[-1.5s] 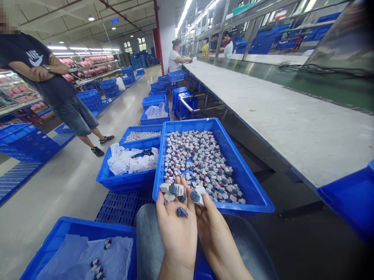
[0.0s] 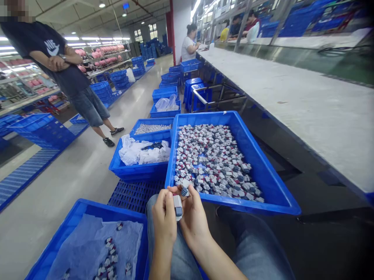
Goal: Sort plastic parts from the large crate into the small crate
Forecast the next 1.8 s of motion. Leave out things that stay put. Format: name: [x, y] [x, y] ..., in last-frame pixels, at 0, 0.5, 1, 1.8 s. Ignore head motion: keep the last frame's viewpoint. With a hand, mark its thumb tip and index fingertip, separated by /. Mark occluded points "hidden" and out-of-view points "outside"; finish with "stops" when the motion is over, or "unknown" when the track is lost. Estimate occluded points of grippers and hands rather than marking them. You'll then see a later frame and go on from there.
handful of grey, blue and red plastic parts: [180, 201] [181, 205] [184, 207] [146, 231]
left hand: [169, 191]/[177, 197] [167, 195]/[180, 198] [169, 193]/[176, 197] [142, 218]/[150, 223]
right hand: [188, 184]/[178, 187] [191, 179]/[182, 194] [201, 174]/[197, 188] [152, 237]/[151, 233]

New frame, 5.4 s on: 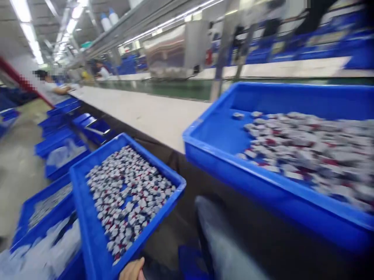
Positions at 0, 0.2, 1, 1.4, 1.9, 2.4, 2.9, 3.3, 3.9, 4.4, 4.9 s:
handful of grey, blue and red plastic parts: hidden hidden hidden [115, 206] [100, 225] [84, 267] outside outside outside outside outside

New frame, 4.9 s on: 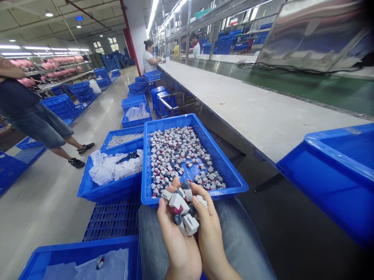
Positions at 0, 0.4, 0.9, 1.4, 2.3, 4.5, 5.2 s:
handful of grey, blue and red plastic parts: [182, 209] [184, 211] [182, 223] [185, 206] [188, 208] hidden hidden
handful of grey, blue and red plastic parts: hidden hidden hidden hidden hidden [178, 174] [184, 165]
right hand: [193, 194]/[191, 185] [191, 202]/[197, 190] [191, 219]/[198, 206] [199, 190]/[194, 182] [198, 186]/[185, 179] [177, 182]/[174, 171] [183, 166]/[186, 148]

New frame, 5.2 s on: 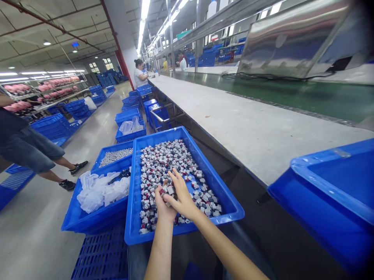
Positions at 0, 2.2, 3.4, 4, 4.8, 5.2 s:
handful of grey, blue and red plastic parts: [167, 191] outside [141, 265] outside outside outside
left hand: [161, 184]/[167, 178] outside [122, 248]/[132, 229] [119, 261]/[131, 242] [116, 252]/[127, 240] [113, 255]/[121, 243]
right hand: [165, 193]/[168, 171] outside [173, 266]/[163, 236] [170, 234]/[169, 253] outside/[139, 262] outside/[138, 259]

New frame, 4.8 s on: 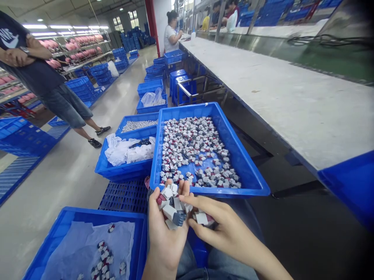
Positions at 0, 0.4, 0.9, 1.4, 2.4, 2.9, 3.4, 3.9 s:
handful of grey, blue and red plastic parts: [175, 207] [173, 206] [182, 207] [177, 215] [178, 206] [180, 203] [179, 208] [172, 207]
left hand: [160, 187]/[167, 182] [157, 188]/[165, 182] [156, 194]/[163, 186] [153, 197]/[159, 183] [179, 216]/[168, 181] [179, 206]/[175, 190] [169, 206]/[164, 192] [170, 210]/[156, 194]
right hand: [193, 218]/[183, 196] [187, 211]/[179, 196] [204, 190]/[198, 208] [202, 202]/[193, 200] [188, 180]/[175, 188] [191, 186]/[190, 181] [202, 182]/[187, 192] [182, 203]/[181, 190]

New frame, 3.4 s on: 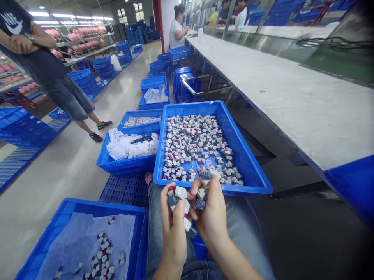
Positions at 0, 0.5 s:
right hand: [213, 175]/[197, 185] [193, 195]/[192, 183]

